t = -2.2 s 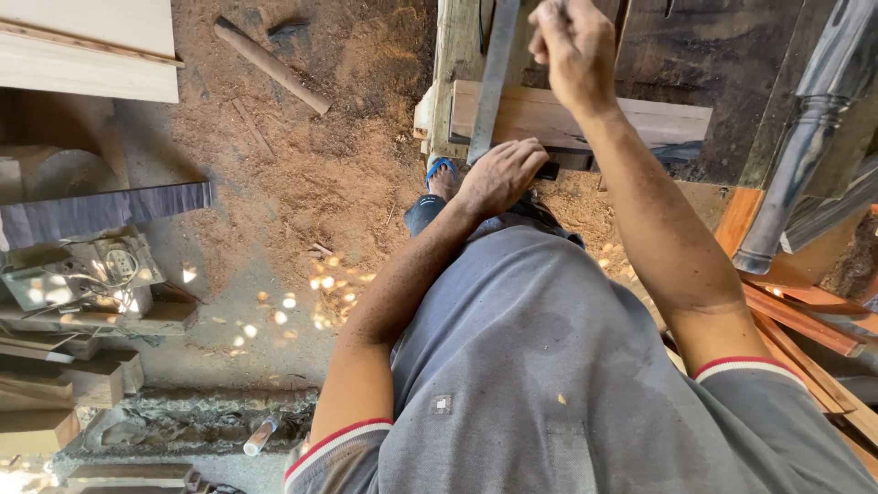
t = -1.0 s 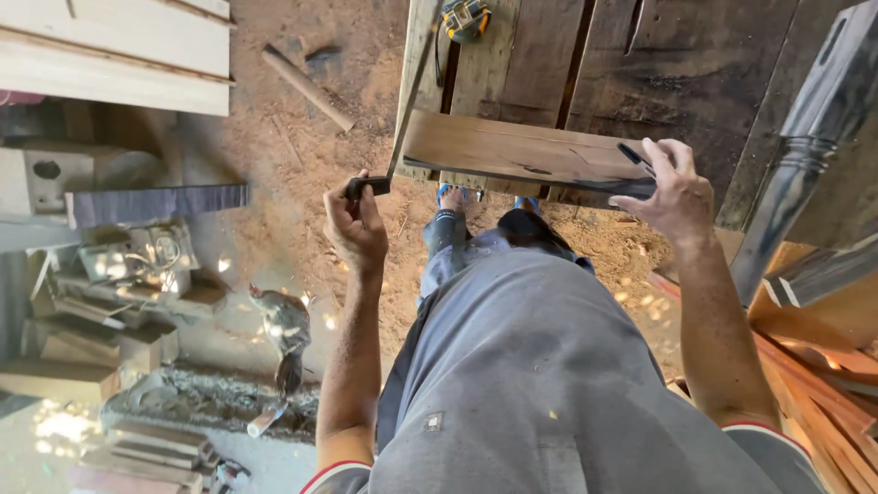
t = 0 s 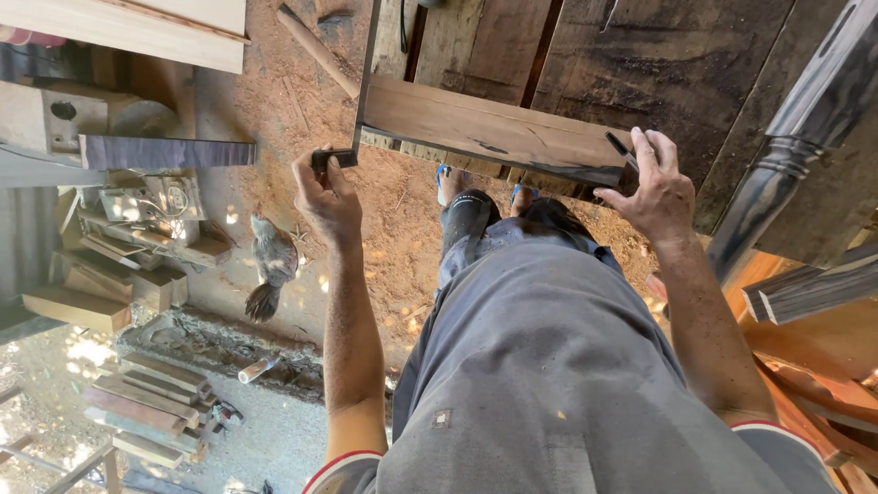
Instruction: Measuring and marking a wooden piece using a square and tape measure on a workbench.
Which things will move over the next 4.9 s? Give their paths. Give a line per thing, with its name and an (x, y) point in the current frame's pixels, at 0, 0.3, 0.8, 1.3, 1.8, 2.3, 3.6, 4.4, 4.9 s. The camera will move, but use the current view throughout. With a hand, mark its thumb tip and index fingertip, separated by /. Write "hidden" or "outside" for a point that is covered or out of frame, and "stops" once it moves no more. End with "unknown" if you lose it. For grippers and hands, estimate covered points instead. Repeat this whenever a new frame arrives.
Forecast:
metal try square with black handle: (362, 96) (368, 96) (359, 97) (388, 110) (394, 108) (353, 106) (397, 120) (557, 111) (557, 111)
short wooden board with dark streak: (494, 132) (503, 134) (517, 159) (536, 172) (549, 174) (514, 157) (540, 160) (707, 326) (704, 372)
black marker pen: (621, 150) (635, 139) (666, 187) (646, 214) (633, 226) (644, 169) (600, 184) (720, 384) (734, 366)
left hand: (327, 158)/(320, 153) (324, 156)/(316, 152) (297, 158)/(283, 153) (311, 161)/(297, 153) (315, 162)/(300, 154) (304, 179)/(291, 176) (336, 184)/(329, 181) (503, 144)/(483, 116) (657, 475)/(673, 388)
right hand: (595, 197)/(639, 131) (599, 194)/(648, 131) (585, 227)/(649, 155) (577, 249)/(649, 173) (574, 260)/(648, 175) (617, 221)/(652, 161) (566, 238)/(611, 188) (654, 384)/(684, 377) (677, 385)/(673, 357)

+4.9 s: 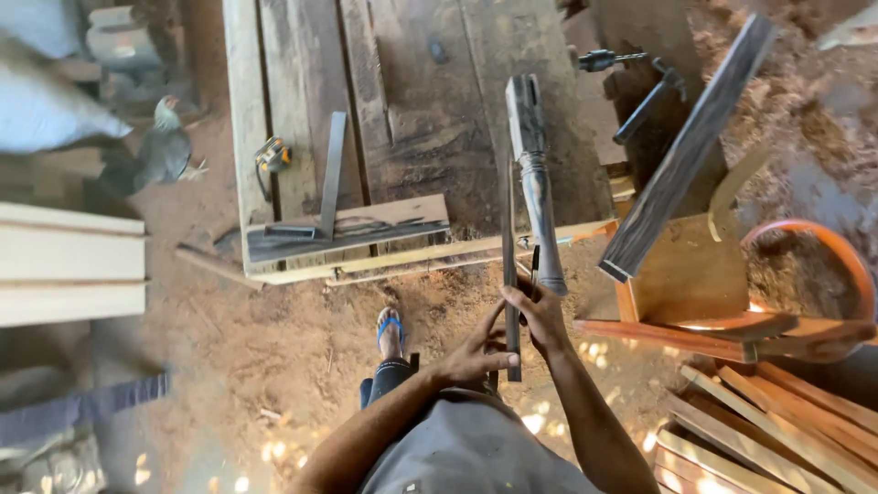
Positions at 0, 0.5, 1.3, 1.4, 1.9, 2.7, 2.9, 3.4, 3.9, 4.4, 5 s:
short wooden board with dark streak: (510, 272) (434, 244) (403, 229) (403, 227) (458, 207) (668, 297) (678, 321) (659, 281) (783, 241) outside outside
black marker pen: (535, 263) (513, 243) (478, 397) (479, 418) (531, 410) outside outside (621, 486) (865, 432) hidden hidden
left hand: (515, 359)/(503, 297) (430, 328)/(433, 276) (374, 273)/(380, 279) (375, 265)/(378, 278) (432, 266)/(417, 270) (596, 333)/(580, 325) (613, 334)/(601, 333) (597, 310)/(579, 314) (753, 284)/(723, 270) outside outside
right hand: (507, 296)/(507, 288) (507, 261)/(502, 253) (469, 403)/(466, 409) (475, 426)/(472, 426) (527, 401)/(525, 419) outside outside (612, 481)/(616, 488) (861, 432)/(853, 439) (779, 483)/(774, 483) outside

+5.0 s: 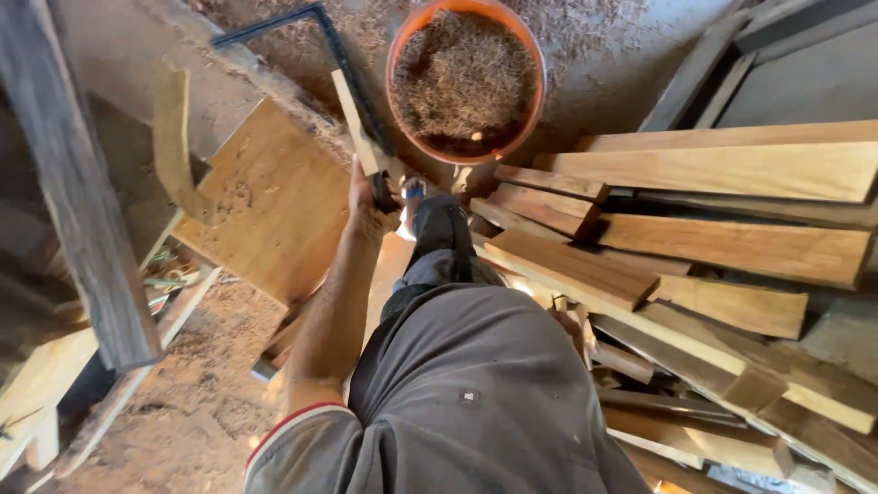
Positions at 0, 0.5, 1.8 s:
short wooden board with dark streak: (362, 134) (367, 79) (215, 76)
left hand: (355, 153)/(382, 174) (363, 78)/(391, 95) (214, 93)/(254, 92)
right hand: (570, 308)/(564, 308) (554, 238)/(546, 244) (486, 45)/(486, 63)

